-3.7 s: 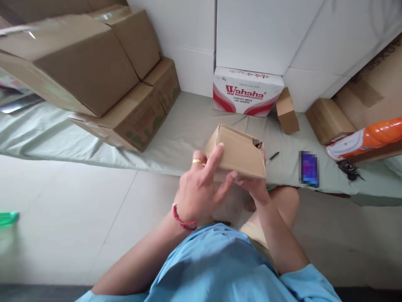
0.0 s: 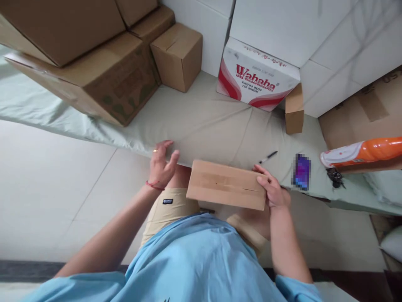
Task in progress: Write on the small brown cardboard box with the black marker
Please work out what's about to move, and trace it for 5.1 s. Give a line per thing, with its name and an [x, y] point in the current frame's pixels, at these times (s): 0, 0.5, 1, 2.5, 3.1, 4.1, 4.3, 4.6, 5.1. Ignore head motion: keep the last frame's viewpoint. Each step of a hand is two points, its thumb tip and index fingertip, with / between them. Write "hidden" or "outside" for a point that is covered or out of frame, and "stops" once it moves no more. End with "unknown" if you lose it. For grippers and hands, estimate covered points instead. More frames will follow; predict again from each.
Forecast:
long flat brown cardboard box: [227, 185] [235, 187] [245, 199] [222, 202] [216, 206] [237, 191] [230, 191] [222, 183] [213, 187]
left hand: [179, 152]/[177, 143] [188, 169]/[204, 166] [209, 188]/[210, 174] [194, 214]/[192, 200] [190, 214]/[189, 181] [188, 173]/[194, 174] [190, 173]/[192, 170] [182, 179]/[184, 169] [185, 205]/[178, 166]
right hand: [259, 177]/[256, 168] [271, 182]/[260, 183] [290, 198]/[276, 190] [265, 210]/[257, 200] [275, 204]/[256, 196] [245, 230]/[270, 189] [244, 241]/[262, 189] [257, 210]/[260, 186] [253, 201]/[249, 186]

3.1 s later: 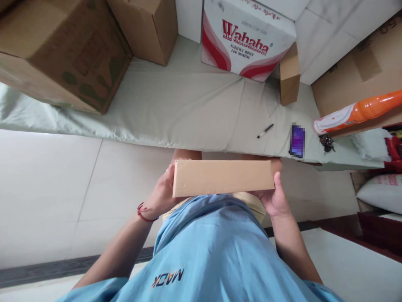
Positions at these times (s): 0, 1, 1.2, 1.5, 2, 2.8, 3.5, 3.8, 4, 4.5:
long flat brown cardboard box: [225, 178] [230, 164] [223, 165] [216, 159] [211, 164] [225, 140] stops
black marker pen: [265, 131] [265, 131] [265, 131] [265, 131] [265, 131] [265, 131] [259, 129] [250, 108] [238, 82] [236, 90]
left hand: [197, 193]/[190, 163] [187, 154]/[194, 156] [189, 154]/[190, 152] [183, 161]/[182, 152] [192, 184]/[175, 148] [231, 154]/[235, 138] [225, 150]/[234, 140] [226, 152]/[234, 140] stops
right hand: [275, 172]/[257, 168] [251, 198]/[270, 160] [252, 206]/[263, 160] [261, 178]/[260, 158] [255, 172]/[249, 160] [227, 189]/[239, 163] [264, 131]/[263, 130] unknown

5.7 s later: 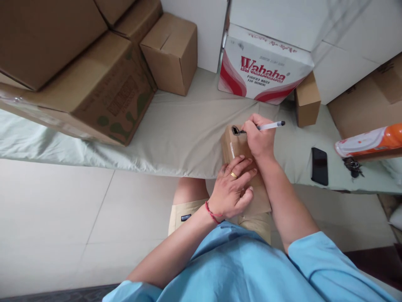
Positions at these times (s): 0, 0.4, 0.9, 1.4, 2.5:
black marker pen: [263, 128] [260, 127] [262, 126] [263, 127] [271, 150]
right hand: [246, 121]/[247, 131] [247, 119]/[246, 128] [247, 120]/[249, 129] [247, 123]/[250, 133] [271, 152]/[269, 141]

